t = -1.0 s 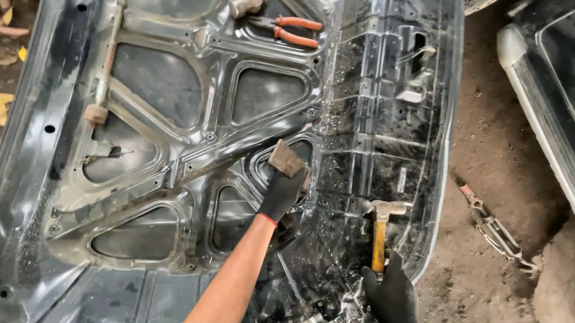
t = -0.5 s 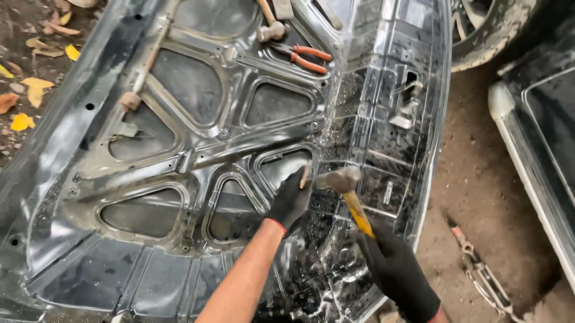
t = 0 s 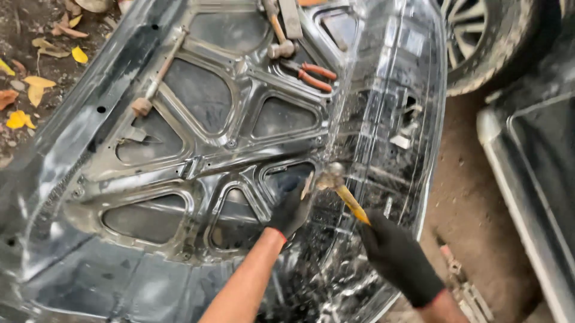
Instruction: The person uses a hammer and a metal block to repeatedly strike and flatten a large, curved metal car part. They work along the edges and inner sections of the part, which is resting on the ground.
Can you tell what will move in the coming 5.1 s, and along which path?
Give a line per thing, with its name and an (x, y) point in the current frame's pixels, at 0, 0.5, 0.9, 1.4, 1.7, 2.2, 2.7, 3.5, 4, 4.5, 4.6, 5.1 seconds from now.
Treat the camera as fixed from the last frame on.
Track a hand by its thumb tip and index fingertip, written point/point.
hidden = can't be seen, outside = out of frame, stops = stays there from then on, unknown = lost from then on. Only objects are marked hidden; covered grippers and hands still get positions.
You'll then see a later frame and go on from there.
yellow-handled hammer: (349, 198) (349, 190) (332, 194) (334, 188) (330, 197) (340, 187) (321, 193) (329, 192) (319, 169) (327, 152) (312, 171) (317, 184)
flat rusty metal block: (306, 187) (302, 185) (304, 191) (303, 188) (303, 198) (300, 184) (292, 183) (299, 187) (305, 173) (298, 167) (297, 169) (300, 189)
left hand: (310, 186)/(316, 176) (309, 190)/(308, 194) (310, 194)/(310, 190) (308, 196)/(310, 190) (307, 205)/(309, 193) (310, 190)/(308, 186) (307, 186)/(299, 165) (307, 192)/(301, 173) (311, 179)/(306, 163) (306, 172)/(305, 163) (306, 172)/(305, 163) (307, 192)/(307, 182)
right hand: (360, 225)/(363, 219) (359, 221)/(361, 215) (348, 221)/(354, 222) (347, 223)/(352, 217) (349, 220)/(355, 216) (351, 221)/(357, 219) (342, 227)/(343, 217) (349, 211)/(351, 204) (336, 204)/(341, 199) (338, 185)/(346, 184) (336, 192)/(344, 190) (337, 207)/(344, 204)

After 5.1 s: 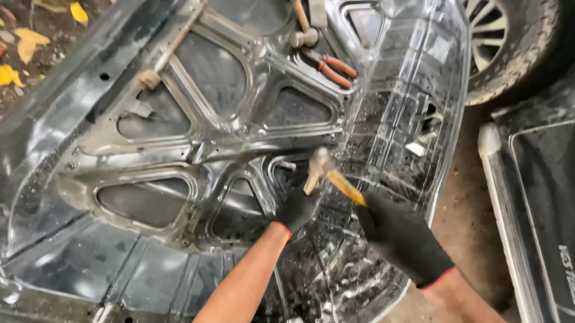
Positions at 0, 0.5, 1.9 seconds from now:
yellow-handled hammer: (341, 182) (350, 185) (407, 223)
flat rusty metal block: (311, 183) (311, 184) (245, 223)
left hand: (319, 188)/(318, 178) (318, 192)/(319, 185) (246, 232)/(235, 229)
right hand: (358, 208)/(365, 207) (360, 218)/(364, 213) (402, 243)/(412, 245)

